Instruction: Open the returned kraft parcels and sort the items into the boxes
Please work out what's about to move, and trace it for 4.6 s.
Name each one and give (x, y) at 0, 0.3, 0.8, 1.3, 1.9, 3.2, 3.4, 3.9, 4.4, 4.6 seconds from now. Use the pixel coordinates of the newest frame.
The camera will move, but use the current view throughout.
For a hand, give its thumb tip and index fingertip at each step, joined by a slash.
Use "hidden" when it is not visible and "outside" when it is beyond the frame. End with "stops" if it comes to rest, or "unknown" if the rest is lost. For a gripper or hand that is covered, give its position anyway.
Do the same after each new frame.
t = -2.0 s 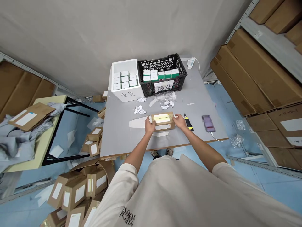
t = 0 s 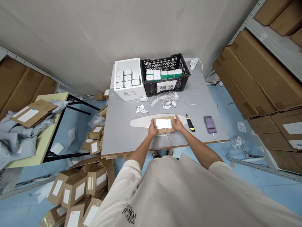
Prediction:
small taped kraft parcel: (164, 124) (165, 122) (166, 122) (166, 122) (156, 119) (155, 119) (155, 120) (158, 122) (160, 122) (161, 122)
left hand: (157, 127)/(152, 119) (157, 120)/(151, 115) (156, 123)/(153, 121) (156, 122)/(153, 119) (155, 121)/(154, 117) (161, 122)/(160, 117) (151, 124)/(148, 118) (150, 127)/(147, 121) (155, 129)/(157, 126) (157, 133)/(160, 127)
right hand: (172, 124)/(175, 115) (173, 117)/(177, 114) (174, 121)/(177, 121) (175, 120)/(177, 122) (162, 120)/(166, 119) (165, 119)/(164, 120) (163, 123)/(162, 123) (167, 124)/(166, 123) (173, 126)/(170, 124) (180, 125)/(178, 124)

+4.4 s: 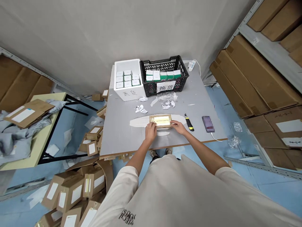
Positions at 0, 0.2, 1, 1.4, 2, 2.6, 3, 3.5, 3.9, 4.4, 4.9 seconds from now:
black and yellow utility knife: (189, 122) (189, 122) (189, 120) (182, 114) (161, 121) (159, 122) (162, 121) (161, 121) (163, 121) (167, 120) (176, 118)
left hand: (156, 128)/(157, 125) (157, 132)/(160, 126) (157, 134)/(160, 126) (156, 136)/(158, 126) (153, 137)/(156, 128) (153, 137)/(155, 128) (153, 138)/(156, 128) (154, 138)/(156, 128) stops
right hand: (173, 125)/(170, 123) (180, 124)/(178, 123) (189, 125)/(190, 122) (183, 113)/(181, 113) (159, 123)/(159, 122) (157, 123)/(157, 122) (160, 123)/(160, 123) (160, 123)/(160, 123) (162, 122)/(161, 122) (166, 122)/(165, 123) (176, 120)/(176, 120)

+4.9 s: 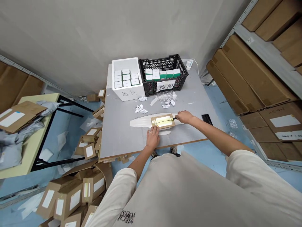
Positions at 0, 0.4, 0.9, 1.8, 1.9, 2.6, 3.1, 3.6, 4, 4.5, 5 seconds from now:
black and yellow utility knife: (177, 117) (184, 117) (187, 119) (179, 116) (179, 117) (183, 121) (184, 124) (184, 121) (181, 121) (182, 113) (171, 114)
left hand: (158, 136)/(159, 127) (160, 136)/(161, 127) (170, 126)/(169, 120) (169, 128)/(170, 122) (169, 128)/(169, 121) (169, 128)/(170, 122) (169, 127)/(170, 119) (167, 120)/(168, 114) (166, 121)/(167, 115) (169, 124)/(167, 117) (157, 123)/(156, 119)
right hand: (178, 119)/(177, 119) (185, 117)/(184, 118) (188, 119)/(186, 121) (180, 117)/(180, 117) (181, 118)/(181, 118) (183, 123)/(184, 125) (184, 124)/(184, 126) (185, 123)/(182, 120) (181, 122)/(179, 119) (183, 116)/(182, 112) (171, 116)/(170, 115)

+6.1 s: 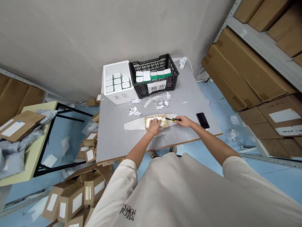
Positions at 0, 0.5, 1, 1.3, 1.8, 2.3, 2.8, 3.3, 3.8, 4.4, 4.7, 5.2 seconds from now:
small taped kraft parcel: (156, 122) (157, 122) (156, 122) (156, 122) (156, 122) (156, 122) (156, 122) (157, 123) (161, 125) (164, 120) (165, 123) (164, 119)
black and yellow utility knife: (175, 119) (172, 118) (172, 118) (178, 126) (180, 124) (174, 124) (173, 122) (175, 118) (174, 116) (177, 121) (178, 116) (167, 116)
left hand: (160, 130)/(161, 122) (159, 129)/(162, 123) (158, 129)/(162, 123) (158, 128)/(162, 123) (158, 121)/(159, 115) (159, 122)/(160, 116) (158, 122)/(159, 116) (157, 129)/(155, 119) (154, 124)/(150, 119) (157, 129)/(151, 120) (155, 123)/(152, 119) (156, 129)/(158, 122)
right hand: (175, 122)/(175, 122) (172, 120)/(172, 120) (174, 120)/(174, 120) (174, 126)/(176, 128) (177, 124)/(178, 126) (174, 126)/(172, 122) (175, 124)/(172, 120) (175, 121)/(175, 118) (173, 119)/(173, 117) (176, 123)/(177, 122) (177, 118)/(177, 116) (167, 118)/(165, 117)

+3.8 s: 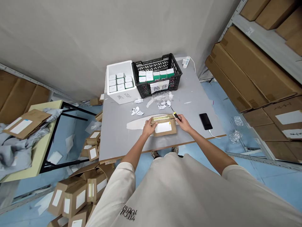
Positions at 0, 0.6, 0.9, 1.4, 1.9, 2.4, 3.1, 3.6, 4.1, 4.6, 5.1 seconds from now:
small taped kraft parcel: (164, 125) (166, 120) (168, 123) (166, 119) (165, 119) (166, 119) (167, 118) (169, 118) stops
black and yellow utility knife: (177, 116) (179, 122) (181, 117) (169, 117) (166, 116) (166, 116) (183, 115) (190, 115) (191, 116) (192, 122) (191, 119)
left hand: (157, 124)/(153, 118) (159, 129)/(154, 120) (157, 123)/(155, 119) (159, 129)/(161, 122) (157, 129)/(160, 122) (157, 129)/(160, 122) (159, 128)/(160, 122) (163, 126)/(163, 120) (171, 124)/(173, 118) (171, 124)/(173, 119) (171, 118)/(174, 113)
right hand: (176, 119)/(176, 117) (179, 123)/(179, 122) (180, 118)/(180, 117) (169, 118)/(168, 117) (165, 118)/(164, 117) (166, 117)/(166, 118) (183, 117)/(183, 118) (191, 117)/(189, 117) (191, 118)/(191, 119) (187, 120)/(190, 123) (191, 120)/(190, 121)

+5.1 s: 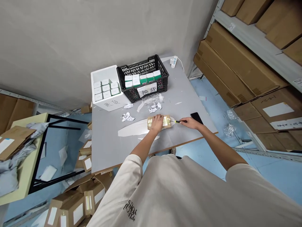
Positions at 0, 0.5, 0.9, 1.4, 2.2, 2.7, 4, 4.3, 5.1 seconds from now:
small taped kraft parcel: (159, 122) (159, 121) (159, 122) (159, 123) (149, 125) (149, 125) (148, 128) stops
black and yellow utility knife: (181, 121) (178, 121) (176, 121) (169, 115) (160, 125) (163, 118) (163, 120) (166, 124) (166, 122)
left hand: (161, 122)/(163, 117) (161, 121)/(164, 115) (160, 123)/(163, 115) (162, 130)/(162, 121) (148, 124)/(140, 119) (155, 131)/(146, 119) (151, 133)/(153, 127) (151, 134)/(153, 127) (148, 127)/(149, 121)
right hand: (181, 123)/(179, 123) (179, 124)/(178, 120) (178, 123)/(177, 119) (170, 118)/(169, 115) (159, 126)/(160, 126) (163, 120)/(164, 120) (164, 122)/(164, 122) (165, 126)/(168, 127) (167, 124)/(167, 125)

